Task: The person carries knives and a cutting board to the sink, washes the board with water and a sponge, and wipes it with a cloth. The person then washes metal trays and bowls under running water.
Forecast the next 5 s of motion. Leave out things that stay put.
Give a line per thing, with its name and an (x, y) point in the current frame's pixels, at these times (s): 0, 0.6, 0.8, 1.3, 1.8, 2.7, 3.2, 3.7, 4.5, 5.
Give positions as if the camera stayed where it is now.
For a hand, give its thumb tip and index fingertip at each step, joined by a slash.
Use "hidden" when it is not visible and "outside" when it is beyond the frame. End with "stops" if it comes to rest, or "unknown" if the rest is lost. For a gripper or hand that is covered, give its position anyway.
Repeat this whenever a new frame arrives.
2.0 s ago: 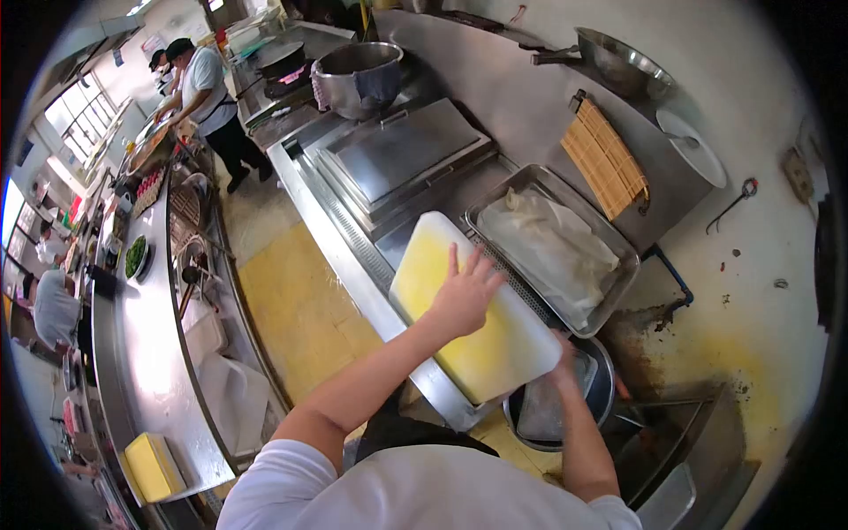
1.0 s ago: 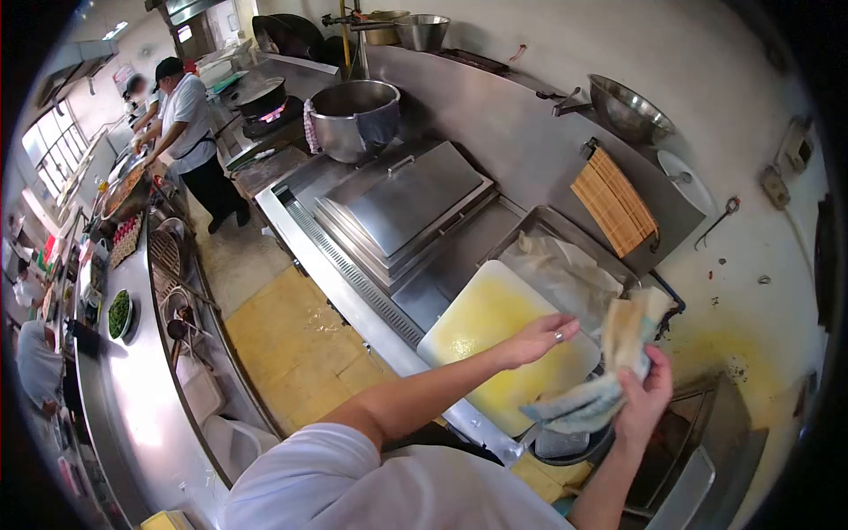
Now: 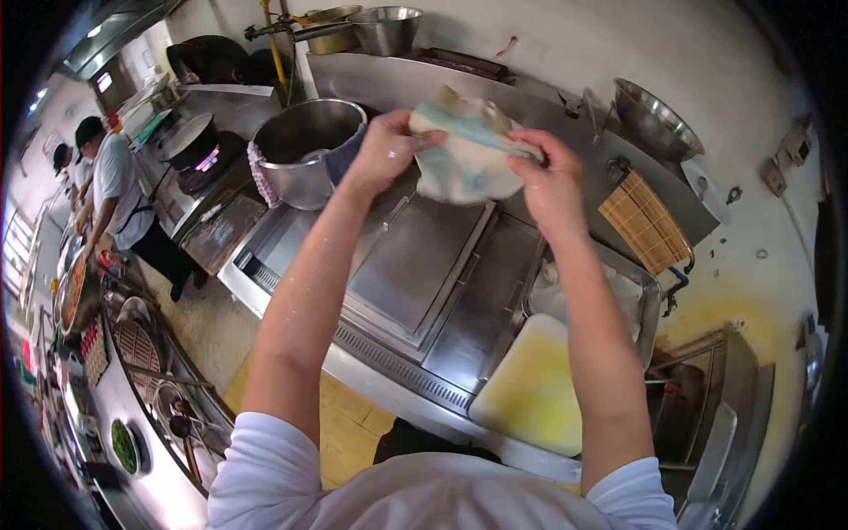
white cloth with blue stripe: (466, 146) (395, 225) (395, 225) (395, 225) hidden hidden hidden hidden hidden hidden
stack of metal trays: hidden hidden hidden (668, 529) (668, 529) (668, 529) outside outside (689, 529) (690, 529)
left hand: (443, 137)/(442, 128) (388, 294)/(390, 287) (495, 421)/(499, 417) outside outside (692, 529)/(694, 526) (682, 516)/(676, 510) (689, 516)/(684, 516) (710, 509)/(701, 520) (711, 509)/(702, 519)
right hand: (512, 159)/(512, 138) (455, 407)/(456, 399) (501, 447)/(504, 441) outside outside outside outside outside (664, 497)/(664, 496) (661, 508)/(659, 509)

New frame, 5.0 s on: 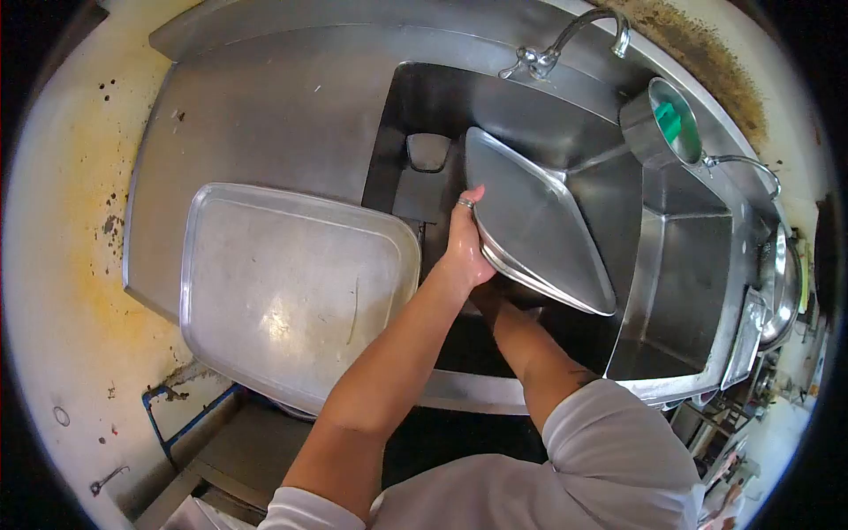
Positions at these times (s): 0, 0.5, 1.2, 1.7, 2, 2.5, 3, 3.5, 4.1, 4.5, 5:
stack of metal trays: (535, 223) (552, 221) (538, 224) (514, 239) (546, 243) stops
footed steel bowl: (521, 291) (528, 282) (636, 489) (746, 430) (765, 384) (788, 348) (772, 329) (728, 286) (720, 272) (699, 285) (687, 264)
blue sponge with green scouring side: (666, 117) (666, 117) (666, 117) (666, 117) (666, 117) (666, 117) (666, 117) (666, 117) (666, 117) (666, 117) (709, 138)
chrome gooseneck faucet: (746, 162) (746, 162) (746, 162) (746, 162) (746, 162) (743, 145) (765, 169) (753, 169) stops
left hand: (479, 185)/(512, 192) (495, 161)/(504, 168) (481, 198)/(476, 203) (455, 262)/(450, 260) (617, 231)/(600, 227) (711, 157)/(708, 174) (777, 203)/(772, 195) (743, 213)/(735, 188) (703, 263)/(672, 244) (704, 259)/(702, 232) (715, 248)/(712, 235)
right hand: (451, 286)/(454, 275) (479, 309)/(482, 302) (611, 421)/(626, 403) (737, 418)/(738, 406) (750, 368)/(751, 357) (757, 348)/(756, 343) (743, 326)/(741, 325) (720, 244)/(716, 241) (716, 201)/(713, 205) (679, 118)/(669, 110) (664, 127)/(655, 116)

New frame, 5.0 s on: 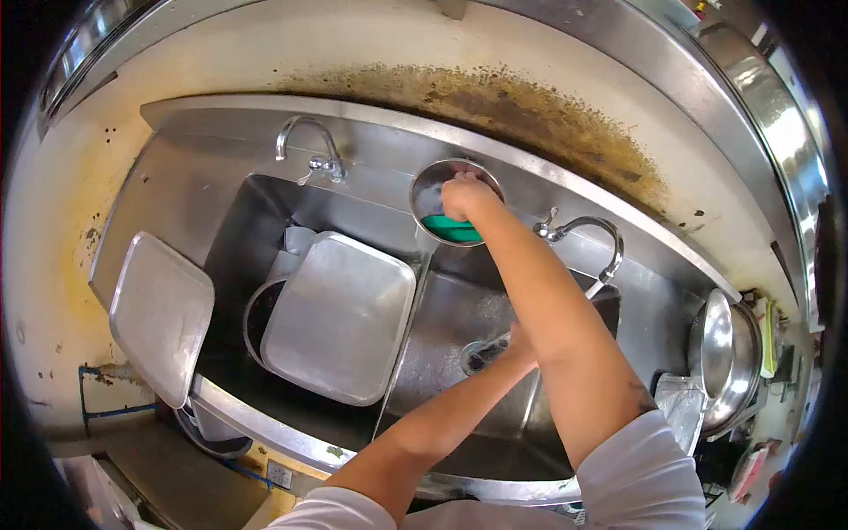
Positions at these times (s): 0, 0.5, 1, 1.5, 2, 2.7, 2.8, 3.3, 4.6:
footed steel bowl: (493, 352) (521, 333) (592, 330) (625, 368) (608, 348) (554, 338) (548, 336) (549, 332) (565, 374)
blue sponge with green scouring side: (478, 204) (525, 214) (557, 304) (593, 332) (584, 303) (548, 276) hidden hidden (585, 306)
left hand: (563, 335)/(566, 320) (580, 332)/(570, 302) (567, 310)/(560, 302) (586, 348)/(589, 348) (561, 342)/(561, 337) (516, 349)/(510, 330) (521, 347)/(504, 314) (544, 334)/(511, 297) (544, 342)/(525, 351)
right hand: (455, 204)/(454, 196) (551, 213)/(553, 191) (567, 320)/(564, 303) (587, 346)/(610, 316) (577, 312)/(595, 283) (545, 286)/(563, 258) (559, 290)/(582, 272) (540, 332)/(520, 326) (580, 286)/(571, 292)

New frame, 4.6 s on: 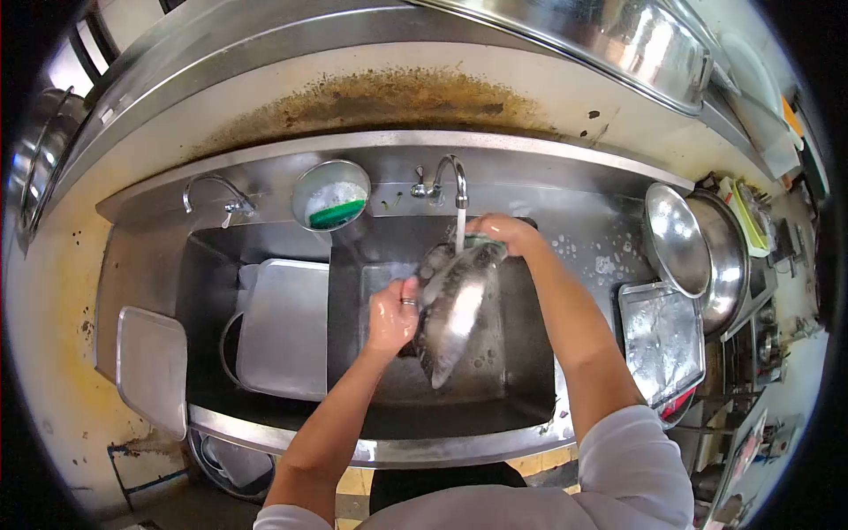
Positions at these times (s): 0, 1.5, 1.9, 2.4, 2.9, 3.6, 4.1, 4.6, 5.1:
footed steel bowl: (456, 307) (457, 285) (438, 258) (438, 275) (442, 270) (447, 304) (423, 286) (440, 313) (444, 291)
blue sponge with green scouring side: (480, 242) (435, 236) (499, 267) (452, 283) (420, 299) (441, 251) (415, 333) (381, 210) (374, 306)
left hand: (415, 281)/(408, 296) (445, 257)/(440, 266) (388, 258)/(396, 258) (399, 248)/(408, 257) (410, 278)/(406, 274) (404, 326)/(395, 305) (400, 311)/(371, 287) (433, 308)/(406, 287) (475, 279)/(450, 259)
right hand: (463, 225)/(461, 234) (454, 239)/(456, 209) (505, 267)/(510, 249) (445, 297)/(449, 275) (416, 316)/(417, 293) (436, 274)/(447, 235) (421, 344)/(413, 315) (374, 225)/(381, 200) (425, 202)/(422, 206)

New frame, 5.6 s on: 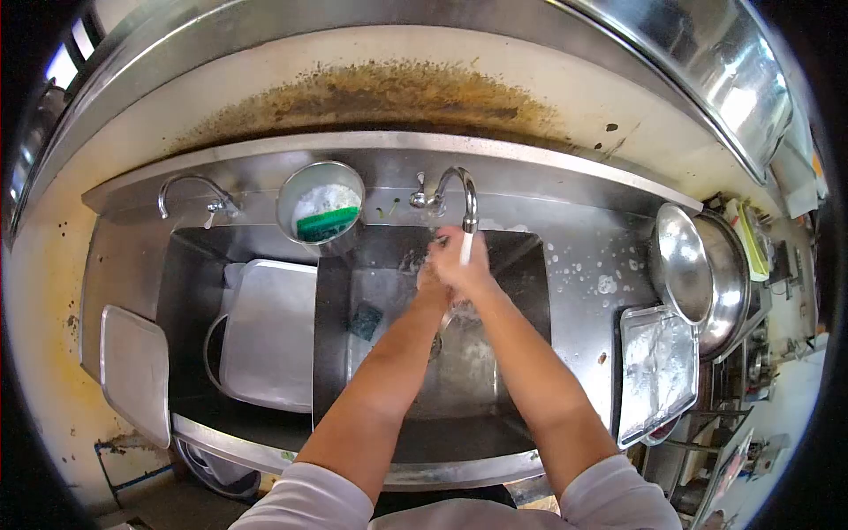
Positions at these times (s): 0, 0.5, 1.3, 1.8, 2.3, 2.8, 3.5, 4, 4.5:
footed steel bowl: (448, 298) (454, 296) (439, 322) (436, 313) (456, 313) (435, 311) (469, 302) (457, 318) (424, 308)
left hand: (462, 282)/(448, 255) (457, 254)/(442, 260) (439, 256)/(429, 269) (431, 313)/(416, 328) (459, 257)/(453, 255) (463, 251)/(416, 244) (408, 290)/(413, 303) (398, 317)/(407, 325) (378, 345)/(393, 336)
right hand: (434, 245)/(443, 242) (469, 279)/(473, 269) (458, 288)/(455, 289) (458, 240)/(453, 243) (460, 329)/(464, 320) (450, 291)/(450, 283) (416, 268)/(438, 238) (424, 295)/(432, 262) (482, 267)/(467, 273)

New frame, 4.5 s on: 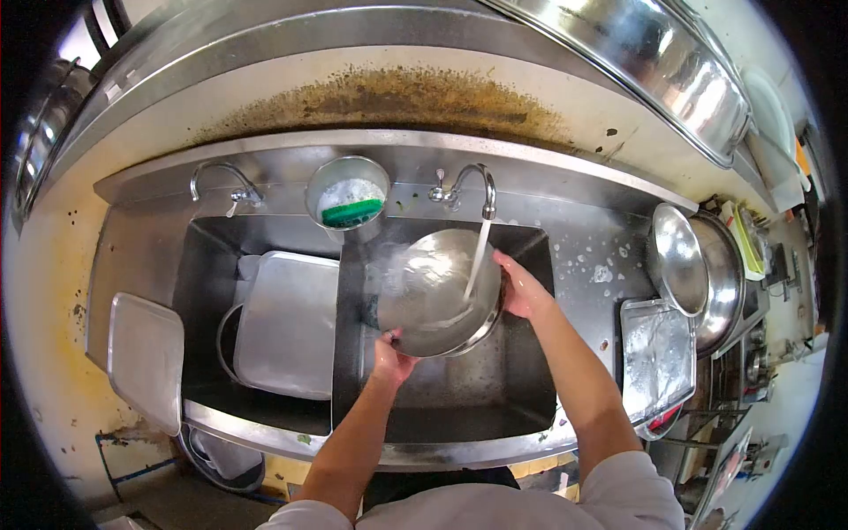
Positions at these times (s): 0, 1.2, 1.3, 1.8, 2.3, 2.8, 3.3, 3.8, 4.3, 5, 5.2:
footed steel bowl: (441, 293) (477, 290) (464, 291) (450, 306) (473, 300) (493, 273) (496, 303) (490, 307) (460, 285) (457, 292) (476, 285)
left hand: (397, 329)/(410, 322) (444, 238)/(434, 249) (415, 247)/(415, 263) (395, 313)/(414, 293) (440, 245)/(452, 269) (466, 246)/(460, 249) (439, 303)/(444, 304) (438, 307)/(441, 313) (421, 297)/(404, 282) (402, 309)/(409, 305) (426, 301)/(422, 292)
right hand: (496, 254)/(481, 261) (473, 330)/(479, 330) (480, 304)/(479, 302) (511, 274)/(506, 278) (504, 288)/(501, 290) (465, 297)/(457, 278) (440, 275)/(456, 239) (430, 279)/(443, 247) (441, 311)/(445, 280) (517, 290)/(509, 283) (529, 293)/(533, 261)

